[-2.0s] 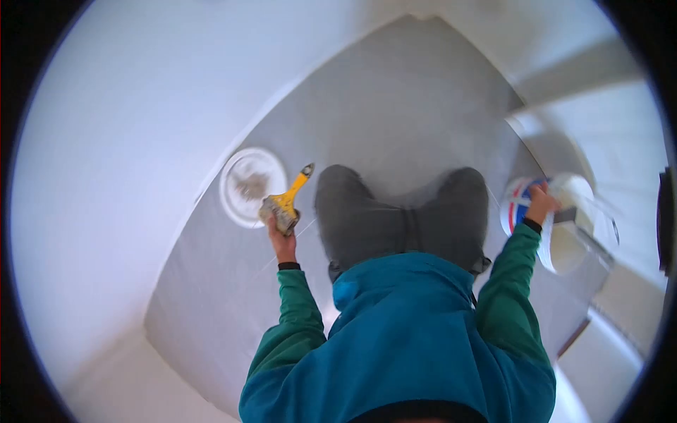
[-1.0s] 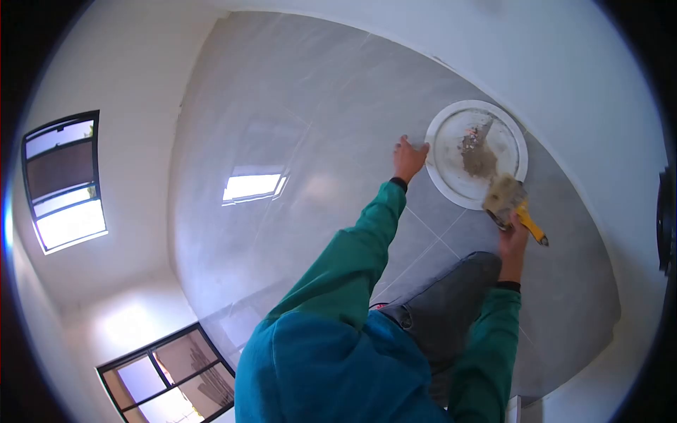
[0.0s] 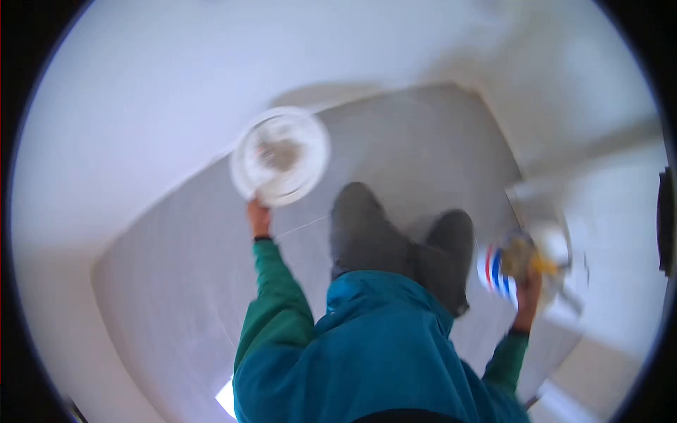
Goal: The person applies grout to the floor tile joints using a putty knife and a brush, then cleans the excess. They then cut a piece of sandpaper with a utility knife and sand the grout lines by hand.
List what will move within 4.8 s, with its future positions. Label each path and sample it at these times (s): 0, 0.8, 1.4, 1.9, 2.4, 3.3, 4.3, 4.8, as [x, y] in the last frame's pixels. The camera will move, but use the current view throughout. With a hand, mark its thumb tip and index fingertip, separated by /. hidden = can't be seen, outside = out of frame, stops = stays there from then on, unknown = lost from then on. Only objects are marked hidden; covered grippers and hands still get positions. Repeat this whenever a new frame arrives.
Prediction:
yellow-handled paint brush: [529, 261] [494, 312] outside hidden outside outside [291, 213] [352, 124]
white round bucket lid with debris: [280, 155] [415, 138] [554, 204] [544, 168] [383, 215] [300, 173] [279, 148] [279, 148]
dark metal putty scraper: hidden hidden hidden hidden outside [453, 421] [270, 231] [224, 154]
left hand: [264, 198]/[262, 192] [370, 145]/[369, 145] [550, 165]/[531, 179] [515, 109]/[505, 140] [328, 199]/[341, 205] [249, 175]/[263, 178] [269, 183]/[286, 198] [223, 138]/[229, 139]
right hand: [527, 266]/[528, 255] [498, 325]/[486, 318] outside unknown

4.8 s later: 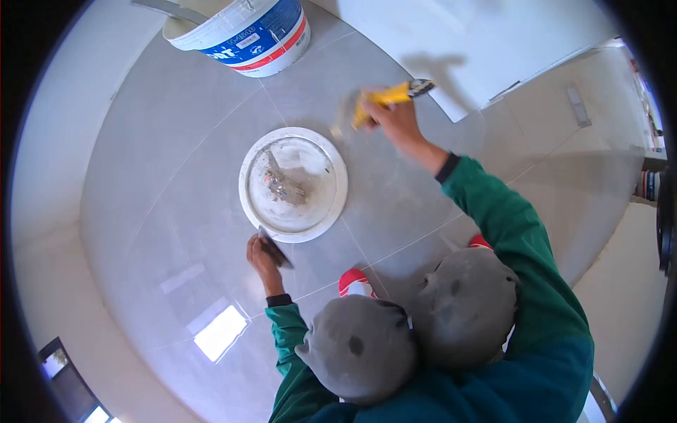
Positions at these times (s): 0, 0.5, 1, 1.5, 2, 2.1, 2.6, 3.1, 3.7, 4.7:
yellow-handled paint brush: [376, 106] [456, 149] [438, 222] [488, 152] [526, 111] [501, 112] [561, 126] [574, 160] [584, 156] [580, 236]
dark metal putty scraper: [275, 249] [266, 248] [272, 256] [265, 267] [320, 305] [301, 300] [309, 311] [514, 257] [505, 214] [538, 253]
left hand: [257, 240]/[261, 234] [256, 223]/[249, 222] [270, 221]/[255, 216] [264, 232]/[259, 240] [306, 268]/[303, 272] [293, 267]/[292, 266] [301, 290]/[295, 276] [515, 262]/[512, 249] [498, 215]/[511, 207] [531, 249]/[544, 250]
right hand: [363, 105]/[359, 97] [454, 144]/[454, 137] [439, 227]/[436, 217] [481, 162]/[480, 149] [514, 116]/[517, 118] [491, 124]/[493, 127] [556, 126]/[556, 131] [567, 169]/[568, 171] [583, 155]/[583, 159] [574, 247]/[577, 248]

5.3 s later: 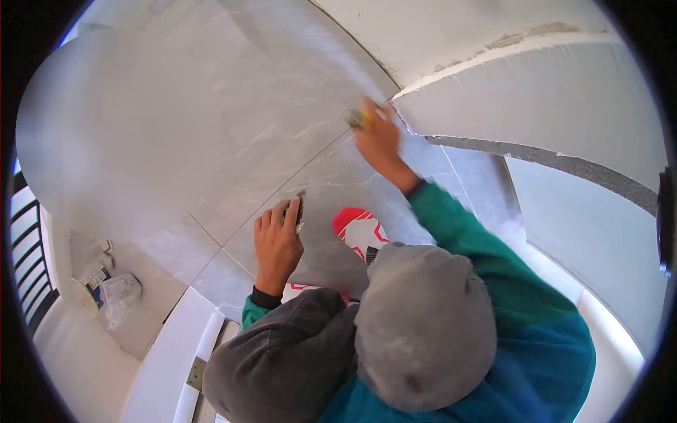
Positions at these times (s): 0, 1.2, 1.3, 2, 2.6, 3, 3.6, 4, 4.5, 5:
yellow-handled paint brush: [365, 116] [289, 18] [311, 26] [378, 72] outside [255, 48] [191, 231] [111, 163] [85, 144] [99, 201]
dark metal putty scraper: [299, 210] hidden hidden [146, 197] [129, 239] [168, 290] [151, 303] [161, 315] [174, 318] [216, 245]
left hand: [289, 227]/[295, 197] [257, 199]/[258, 179] [252, 199]/[252, 180] [135, 205]/[137, 198] [125, 244]/[131, 245] [162, 296]/[170, 296] [146, 304]/[154, 304] [154, 318]/[163, 317] [166, 321]/[171, 316] [205, 255]/[207, 253]
right hand: [361, 129]/[366, 101] [273, 28]/[284, 21] [289, 32]/[302, 28] [366, 63]/[368, 63] outside [259, 53]/[243, 48] [189, 211]/[176, 219] [121, 170]/[116, 165] [93, 149]/[91, 143] [109, 207]/[103, 200]

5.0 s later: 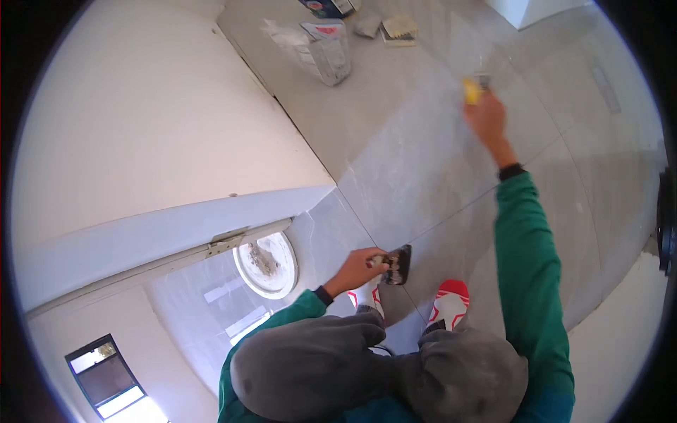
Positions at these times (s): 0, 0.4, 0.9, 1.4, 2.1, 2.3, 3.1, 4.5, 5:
yellow-handled paint brush: [474, 89] [554, 229] [545, 255] [548, 247] [542, 237] [536, 235] [536, 274] [541, 182] [585, 274]
dark metal putty scraper: [392, 265] [414, 270] stops
white plastic bag of grout powder: [320, 51] [320, 51] [322, 60] [338, 286] [281, 345] [273, 353] stops
yellow notched plastic spreader: [399, 25] [399, 25] [399, 25] [399, 25] [399, 25] [399, 25] [399, 25] [399, 25] [454, 29]
left hand: [389, 267]/[386, 256] [344, 88]/[318, 57] [325, 69]/[315, 68] [301, 301]/[296, 298] [292, 379]/[287, 375] [305, 366]/[301, 360] [401, 251]/[382, 227] [459, 48]/[458, 32] [452, 36]/[446, 10]
right hand: [462, 104]/[472, 95] [554, 228]/[556, 224] [545, 257]/[547, 253] [547, 252]/[546, 245] [539, 243]/[541, 232] [532, 243]/[535, 231] [529, 280]/[534, 272] [548, 187]/[554, 177] [598, 269]/[603, 258]

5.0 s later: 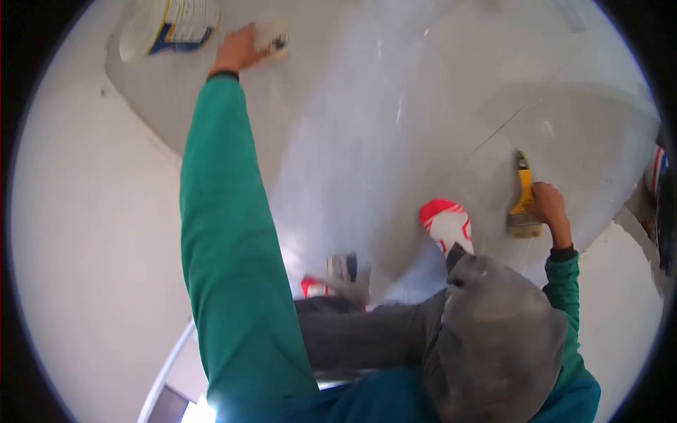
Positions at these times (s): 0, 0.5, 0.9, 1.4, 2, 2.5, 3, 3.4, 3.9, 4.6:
yellow-handled paint brush: [524, 205] [534, 216] stops
dark metal putty scraper: [342, 268] [340, 267] [387, 225] [479, 133] [513, 139] [539, 152] [530, 147] [472, 173] [496, 122] [512, 111]
yellow notched plastic spreader: [272, 35] [269, 76] [268, 144] [370, 108] [468, 93] [479, 110] [451, 138] [450, 109] [450, 114] [438, 110]
left hand: [269, 49]/[254, 23] [299, 62]/[279, 28] [253, 183]/[287, 126] [385, 134]/[393, 132] [468, 93]/[475, 103] [495, 124]/[486, 101] [465, 137]/[461, 139] [446, 135]/[464, 117] [442, 145]/[468, 127] [451, 122]/[440, 92]
right hand: [531, 205]/[537, 191] [364, 269]/[353, 268] [340, 265]/[335, 259] [480, 148]/[477, 138] [519, 172]/[523, 141] [545, 181]/[550, 164] [533, 170]/[535, 141] [495, 199]/[489, 164] [514, 149]/[510, 123] [514, 113]/[491, 103]

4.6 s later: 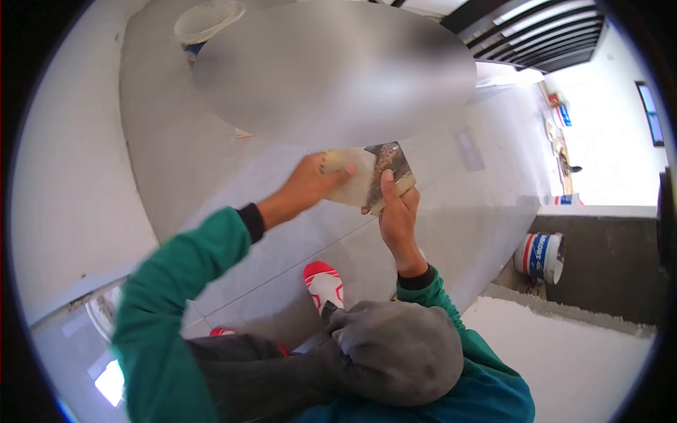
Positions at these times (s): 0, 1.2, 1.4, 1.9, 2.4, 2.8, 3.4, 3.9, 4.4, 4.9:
dark metal putty scraper: [389, 174] [268, 223] [297, 193] [249, 244] [255, 248] [291, 216] [284, 244] [297, 227] [291, 206] [270, 215]
yellow notched plastic spreader: [347, 176] [236, 239] [240, 235] [239, 238] [232, 237] [228, 241] [250, 248] [243, 239] [241, 233] [231, 230]
left hand: [357, 173]/[353, 164] [230, 229]/[238, 229] [233, 230]/[232, 227] [243, 233]/[236, 245] [236, 233]/[223, 243] [228, 244]/[212, 244] [247, 246]/[239, 234] [241, 240]/[228, 239] [239, 238]/[240, 223] [223, 241]/[230, 231]
right hand: [389, 172]/[379, 171] [291, 226]/[272, 212] [301, 207]/[297, 193] [261, 253]/[245, 226] [257, 252]/[246, 225] [299, 220]/[302, 205] [261, 232]/[263, 237] [304, 222]/[319, 201] [294, 210]/[295, 196] [275, 227]/[269, 213]

